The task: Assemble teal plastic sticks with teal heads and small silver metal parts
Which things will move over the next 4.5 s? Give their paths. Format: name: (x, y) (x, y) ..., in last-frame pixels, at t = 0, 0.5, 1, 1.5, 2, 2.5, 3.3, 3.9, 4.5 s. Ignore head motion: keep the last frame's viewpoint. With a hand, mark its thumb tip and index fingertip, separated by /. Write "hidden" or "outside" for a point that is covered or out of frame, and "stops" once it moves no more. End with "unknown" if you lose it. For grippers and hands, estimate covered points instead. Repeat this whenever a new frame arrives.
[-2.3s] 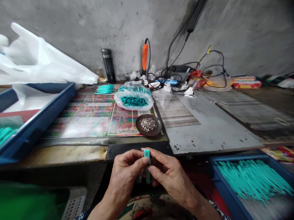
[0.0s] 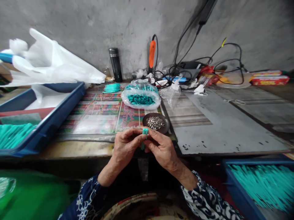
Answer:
teal plastic stick: (143, 138) (141, 115) (142, 148) (141, 137) (129, 138) (125, 137) (137, 156) (140, 159) (140, 162)
teal plastic stick: (145, 138) (144, 115) (144, 150) (142, 138) (130, 139) (126, 138) (138, 157) (141, 161) (141, 164)
teal plastic head: hidden hidden hidden hidden hidden hidden (153, 147) (155, 151) (155, 155)
left hand: (148, 135)/(146, 135) (149, 107)/(145, 109) (152, 144)/(152, 145) (146, 138)/(148, 138) (132, 139)/(134, 137) (128, 138)/(129, 135) (141, 156)/(144, 155) (142, 160)/(146, 159) (142, 162)/(145, 162)
right hand: (144, 139)/(139, 128) (139, 115)/(136, 106) (149, 138)/(148, 139) (145, 135)/(145, 135) (143, 101)/(139, 98) (140, 100)/(138, 99) (152, 149)/(149, 147) (153, 153)/(151, 151) (153, 155)/(151, 154)

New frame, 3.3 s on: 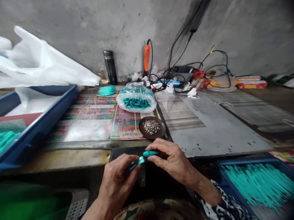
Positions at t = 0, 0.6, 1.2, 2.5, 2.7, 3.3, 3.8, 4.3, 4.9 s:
teal plastic stick: (134, 164) (137, 167) (137, 170) (141, 174) (143, 176) (142, 185) (144, 187) (144, 186) (142, 171)
teal plastic stick: (135, 166) (138, 169) (138, 172) (142, 176) (144, 178) (143, 187) (145, 189) (144, 188) (143, 172)
teal plastic head: (150, 153) (153, 158) (152, 162) (150, 166) (150, 169) (151, 181) (152, 185) (152, 183) (150, 167)
left hand: (138, 163)/(141, 163) (139, 168)/(143, 166) (139, 170)/(142, 170) (142, 173)/(146, 173) (144, 177)/(147, 176) (147, 185)/(148, 184) (147, 187)/(148, 186) (147, 185)/(148, 184) (144, 171)/(146, 170)
right hand: (149, 155)/(146, 154) (150, 160)/(148, 158) (151, 162)/(148, 161) (151, 159)/(147, 163) (150, 161)/(147, 166) (151, 182)/(147, 180) (150, 187)/(147, 185) (149, 186)/(147, 184) (150, 170)/(146, 160)

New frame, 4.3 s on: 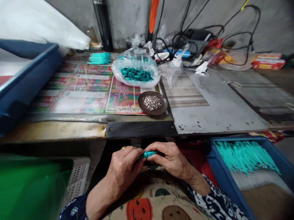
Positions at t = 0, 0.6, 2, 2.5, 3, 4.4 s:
teal plastic stick: (141, 156) (140, 144) (129, 138) (131, 144) (136, 145) (132, 134)
teal plastic stick: (141, 158) (141, 145) (130, 139) (132, 145) (137, 146) (132, 136)
teal plastic head: (149, 154) (149, 141) (139, 133) (142, 139) (142, 142) (138, 132)
left hand: (144, 156)/(144, 155) (142, 143)/(144, 143) (132, 136)/(134, 135) (135, 141)/(137, 140) (138, 143)/(140, 144) (132, 134)/(134, 133)
right hand: (147, 156)/(144, 155) (150, 143)/(144, 134) (155, 114)/(153, 114) (147, 129)/(146, 132) (143, 137)/(142, 140) (153, 113)/(152, 110)

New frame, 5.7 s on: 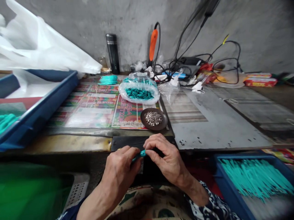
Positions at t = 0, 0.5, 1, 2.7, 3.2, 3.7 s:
teal plastic stick: (136, 157) (140, 156) (129, 134) hidden hidden hidden
teal plastic stick: (137, 158) (140, 157) (130, 135) hidden hidden hidden
teal plastic head: (143, 153) (144, 152) (136, 132) hidden hidden hidden
left hand: (137, 157)/(140, 156) (139, 155)/(142, 156) (127, 135)/(130, 133) unknown
right hand: (147, 149)/(147, 153) (149, 153)/(145, 156) (155, 141)/(150, 136) unknown

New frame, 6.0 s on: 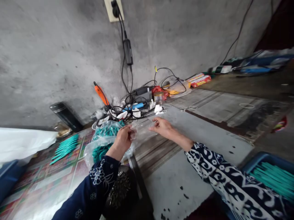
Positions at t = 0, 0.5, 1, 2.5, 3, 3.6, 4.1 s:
small clear plastic bag of metal parts: (143, 131) (145, 135) (150, 139) (149, 146) (151, 149) (153, 153) (149, 152)
left hand: (132, 122)/(134, 126) (133, 124)/(135, 127) (141, 144)/(135, 141) (134, 132)/(136, 134) (137, 147)/(138, 141) (144, 160)/(148, 149) (136, 164)/(142, 156)
right hand: (149, 130)/(150, 123) (149, 133)/(151, 135) (153, 133)/(154, 135) (156, 140)/(159, 144) (157, 147)/(156, 143) (157, 152)/(163, 154) (158, 152)/(155, 144)

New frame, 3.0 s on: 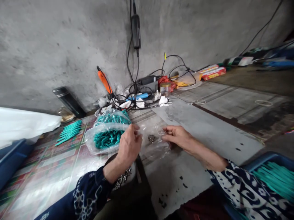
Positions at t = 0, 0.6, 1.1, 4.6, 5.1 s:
small clear plastic bag of metal parts: (152, 140) (154, 144) (149, 143) (143, 138) (143, 138)
left hand: (139, 136)/(140, 130) (145, 149)/(149, 139) (137, 152)/(143, 146) unknown
right hand: (159, 138)/(159, 134) (159, 142)/(166, 144) (160, 143)/(157, 135) (263, 200)/(270, 203) (260, 196)/(272, 203)

